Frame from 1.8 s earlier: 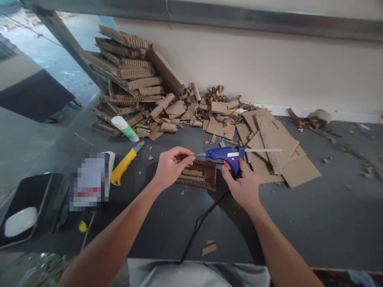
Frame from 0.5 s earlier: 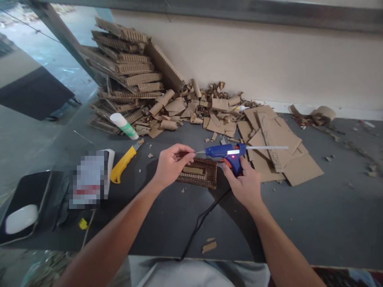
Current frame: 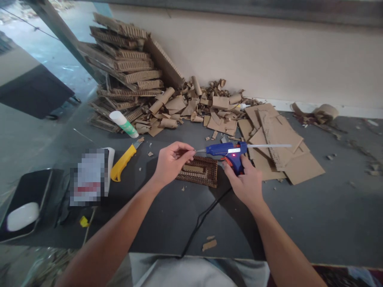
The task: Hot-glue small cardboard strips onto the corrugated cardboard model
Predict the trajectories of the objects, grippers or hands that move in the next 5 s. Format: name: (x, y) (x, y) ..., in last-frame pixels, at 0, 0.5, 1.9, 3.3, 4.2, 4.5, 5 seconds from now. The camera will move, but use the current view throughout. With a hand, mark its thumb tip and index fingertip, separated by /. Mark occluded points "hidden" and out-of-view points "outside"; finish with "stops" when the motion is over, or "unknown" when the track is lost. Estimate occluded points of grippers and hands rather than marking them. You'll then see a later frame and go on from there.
blue hot glue gun: (229, 151) (229, 151) (229, 151) (249, 144) (253, 142) stops
left hand: (196, 152)/(193, 152) (194, 151)/(192, 150) (194, 152)/(192, 151) (208, 171)/(210, 175) (201, 170)/(217, 167) stops
right hand: (225, 164)/(230, 163) (225, 163)/(230, 162) (226, 164)/(231, 163) (238, 154)/(244, 160) stops

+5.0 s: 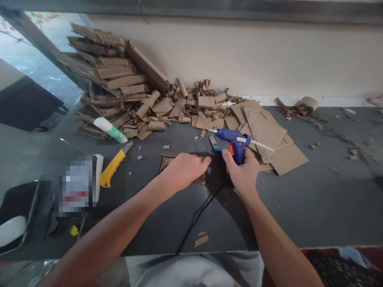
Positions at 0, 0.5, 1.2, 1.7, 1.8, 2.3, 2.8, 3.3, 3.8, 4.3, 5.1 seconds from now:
left hand: (191, 169)/(203, 165) (187, 166)/(190, 166) (186, 179)/(196, 161) (195, 171)/(195, 172) (194, 170)/(194, 172) (194, 169)/(195, 170) (195, 168)/(193, 173) (194, 170)/(194, 174) (191, 170)/(194, 175) (191, 171)/(196, 174) (176, 163)/(179, 151)

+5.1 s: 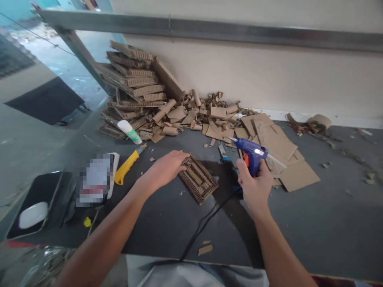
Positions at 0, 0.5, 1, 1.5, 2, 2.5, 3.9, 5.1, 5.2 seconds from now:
blue hot glue gun: (248, 150) (251, 150) (243, 152) (235, 153) (228, 158) (224, 158) (221, 160) (230, 155) (230, 156)
small cardboard strip: (206, 145) (199, 146) (192, 147) (188, 159) (189, 160) (193, 160) (193, 161) (190, 168) (191, 172)
left hand: (186, 167)/(189, 156) (203, 145)/(202, 144) (196, 148)/(195, 150) (189, 160)/(188, 157) (185, 161)/(184, 160) (189, 163)/(187, 162) (189, 164)/(187, 162) (187, 170)/(190, 168) (187, 173)/(191, 172)

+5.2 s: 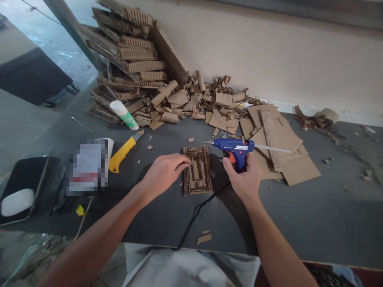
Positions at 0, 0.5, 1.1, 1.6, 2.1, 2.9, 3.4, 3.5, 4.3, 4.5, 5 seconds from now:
blue hot glue gun: (235, 147) (236, 145) (236, 146) (235, 145) (235, 146) (234, 146) (236, 145) (236, 145) (264, 141) (276, 140) (273, 140)
rectangular corrugated cardboard model: (196, 170) (196, 170) (196, 170) (196, 170) (197, 170) (197, 170) (196, 169) (195, 169) (201, 175) (195, 169) (190, 163)
left hand: (188, 163)/(191, 163) (189, 167)/(192, 168) (189, 166)/(194, 166) (191, 166)/(195, 171) (187, 165)/(187, 170) (188, 165)/(186, 172) (186, 173)/(182, 165) (186, 172)/(182, 165) (188, 176)/(188, 165) (181, 168)/(183, 159) (153, 149)/(156, 144)
right hand: (225, 159)/(234, 162) (226, 159)/(236, 163) (226, 159)/(236, 162) (226, 159)/(236, 163) (225, 159)/(235, 162) (224, 159)/(234, 162) (226, 158)/(235, 162) (226, 158)/(235, 162) (249, 150)/(251, 154) (261, 146)/(261, 151) (256, 147)/(258, 152)

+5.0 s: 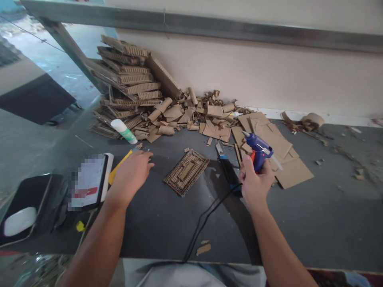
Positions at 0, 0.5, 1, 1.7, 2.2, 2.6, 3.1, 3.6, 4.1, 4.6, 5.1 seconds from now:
blue hot glue gun: (260, 147) (255, 148) (241, 151) (221, 161) (220, 161) (219, 160) (219, 160) (218, 161) (219, 160) stops
small cardboard strip: (149, 161) (149, 162) (177, 163) (191, 164) stops
left hand: (152, 161)/(155, 156) (149, 160)/(152, 164) (178, 162)/(177, 158) (185, 168)/(187, 163) (185, 168)/(184, 167) stops
right hand: (245, 154)/(249, 159) (242, 155)/(246, 160) (228, 162)/(236, 166) (217, 172)/(229, 177) (217, 171)/(228, 178) (217, 172)/(227, 179) (218, 172)/(226, 178) (218, 173)/(227, 179) (219, 173)/(227, 178) (219, 173)/(228, 178) (220, 170)/(228, 175)

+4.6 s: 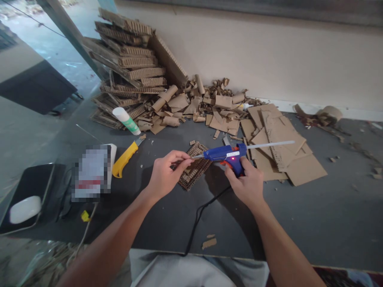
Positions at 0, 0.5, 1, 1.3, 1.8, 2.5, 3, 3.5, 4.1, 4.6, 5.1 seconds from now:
blue hot glue gun: (228, 153) (231, 152) (241, 149) (242, 148) (246, 146) (245, 146) stops
small cardboard strip: (196, 157) (196, 155) (199, 162) (202, 164) hidden hidden hidden hidden hidden hidden hidden
left hand: (190, 161)/(189, 159) (189, 160)/(188, 161) (192, 165)/(197, 163) (195, 165)/(200, 166) stops
right hand: (228, 167)/(237, 173) (229, 164)/(237, 169) (234, 161)/(243, 167) (234, 161)/(244, 166) (237, 159)/(246, 164) (236, 159)/(247, 165) stops

